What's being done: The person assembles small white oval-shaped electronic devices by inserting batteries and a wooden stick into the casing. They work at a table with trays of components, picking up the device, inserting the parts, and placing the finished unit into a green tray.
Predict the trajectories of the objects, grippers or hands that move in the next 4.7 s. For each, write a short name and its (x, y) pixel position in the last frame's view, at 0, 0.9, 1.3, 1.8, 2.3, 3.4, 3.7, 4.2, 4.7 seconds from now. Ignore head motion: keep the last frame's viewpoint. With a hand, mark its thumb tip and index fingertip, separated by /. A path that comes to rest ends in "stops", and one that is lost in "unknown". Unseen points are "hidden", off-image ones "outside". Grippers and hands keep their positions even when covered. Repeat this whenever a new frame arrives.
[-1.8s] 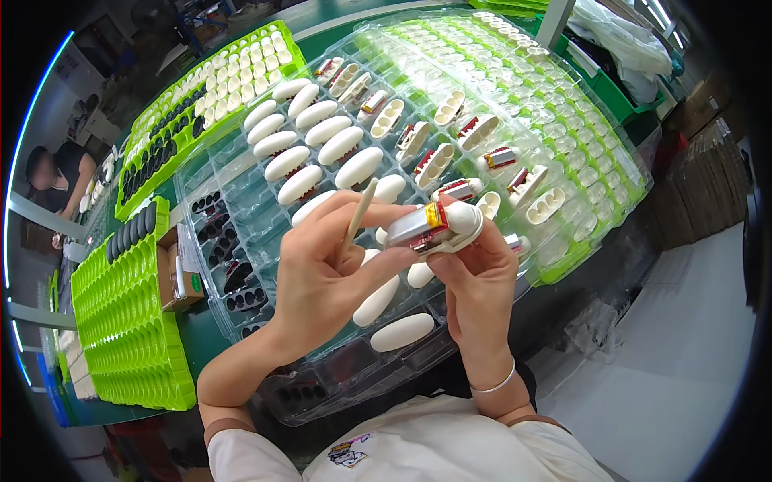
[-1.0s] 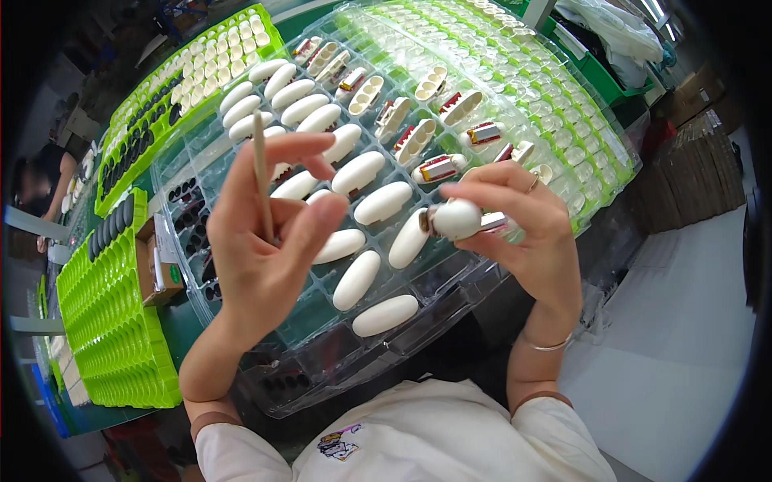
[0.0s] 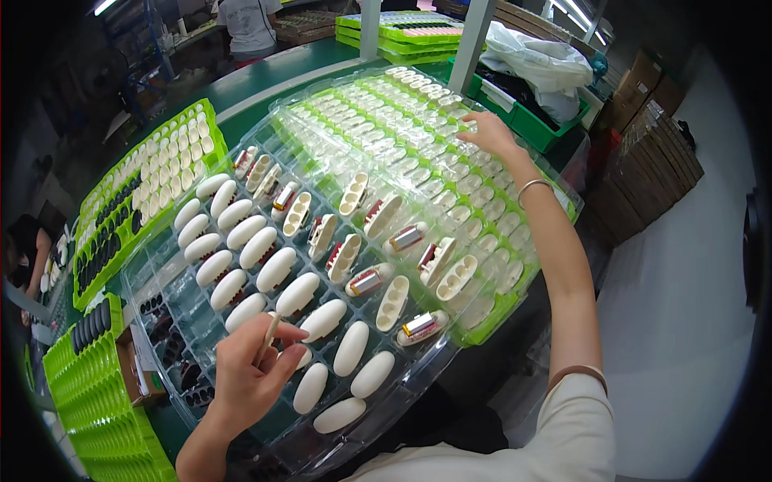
wooden stick: (267, 340) (180, 299) (106, 332) (160, 269) (353, 330) (241, 403) (239, 403) (246, 407) (237, 378)
white insert with battery and circuit board: (422, 327) (422, 327) (422, 327) (422, 327) (427, 328) (300, 366) (302, 367) (307, 369) (298, 366)
white oval outer shell: hidden hidden (443, 89) (409, 216) (460, 241) (340, 350) (327, 363) (327, 366) (323, 361)
left hand: (299, 353)/(298, 334) (204, 312)/(204, 305) (121, 336)/(119, 337) (177, 283)/(175, 279) (413, 328)/(409, 316) (280, 375)/(284, 369) (272, 374)/(290, 379) (289, 373)/(297, 378) (307, 398)/(290, 339)
right hand: (461, 138)/(468, 119) (469, 102)/(470, 97) (454, 92)/(455, 95) (426, 223)/(416, 195) (480, 231)/(456, 198) (347, 347)/(317, 304) (323, 370)/(307, 315) (317, 377)/(306, 322) (316, 377)/(308, 318)

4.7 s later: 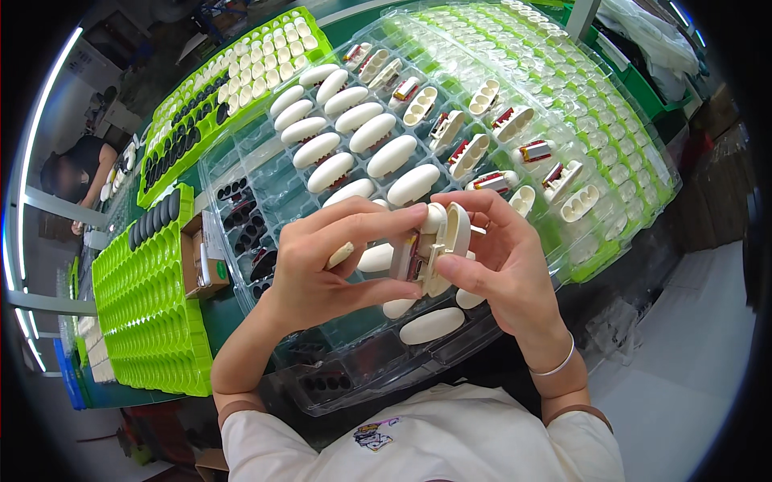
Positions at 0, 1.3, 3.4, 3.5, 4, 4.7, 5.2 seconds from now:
wooden stick: (338, 257) (325, 236) (157, 241) (159, 236) (408, 233) (394, 224) (411, 252)
white insert with battery and circuit board: (419, 249) (415, 251) (448, 228) (447, 229) (467, 224) stops
white oval outer shell: (450, 248) (439, 253) (461, 237) (460, 238) (482, 235) (470, 237) (475, 234)
left hand: (415, 293)/(421, 213) (408, 290)/(408, 213) (173, 257)/(167, 256) (174, 251)/(168, 249) (439, 279)/(422, 281) (436, 254)/(427, 254) (445, 254)/(437, 258)
right hand: (440, 264)/(439, 197) (434, 264)/(425, 207) (479, 194)/(447, 183) (480, 194)/(449, 182) (501, 205)/(485, 172) (495, 205)/(471, 175) (500, 201)/(478, 176)

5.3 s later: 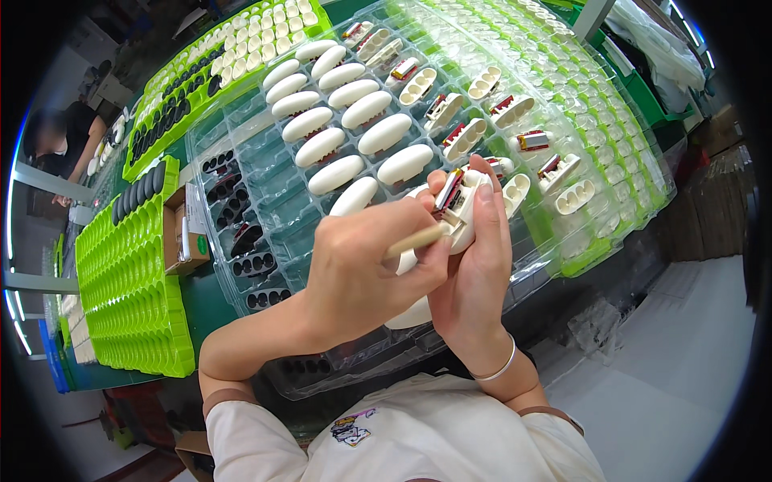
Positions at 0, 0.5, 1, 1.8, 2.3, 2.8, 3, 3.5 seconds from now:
wooden stick: (404, 245) (411, 247) (445, 257) (461, 277) (467, 270) (462, 264) (461, 255) (370, 185)
white insert with battery and circuit board: (455, 202) (459, 200) (496, 194) (516, 219) (510, 216) (504, 211) (502, 202) (451, 183)
white oval outer shell: (468, 217) (473, 211) (507, 207) (530, 234) (521, 231) (515, 225) (513, 216) (469, 198)
left hand: (438, 240)/(431, 242) (456, 249)/(420, 233) (448, 278)/(434, 259) (453, 289)/(457, 272) (456, 285)/(459, 273) (453, 278)/(453, 275) (453, 271)/(447, 262) (429, 217)/(424, 185)
right hand: (495, 186)/(471, 158) (498, 186)/(473, 155) (530, 187)/(523, 153) (562, 225)/(569, 178) (547, 212)/(551, 173) (547, 210)/(545, 172) (550, 201)/(541, 162) (453, 219)/(467, 161)

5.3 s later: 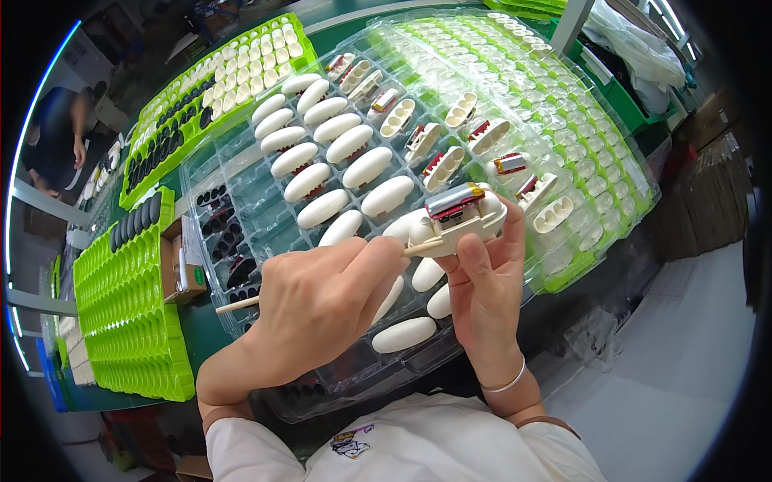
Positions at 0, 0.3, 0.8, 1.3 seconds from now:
wooden stick: (328, 277) (333, 277) (276, 308) (188, 275)
white insert with battery and circuit board: (457, 211) (459, 208) (503, 277) (504, 265)
white oval outer shell: (463, 233) (467, 227) (512, 279) (513, 269)
left hand: (386, 261)/(384, 256) (397, 267)/(392, 262) (329, 347)/(326, 336) (201, 278)/(198, 277)
right hand: (460, 238)/(484, 195) (461, 238)/(491, 201) (526, 282)/(505, 267) (531, 270)/(505, 257)

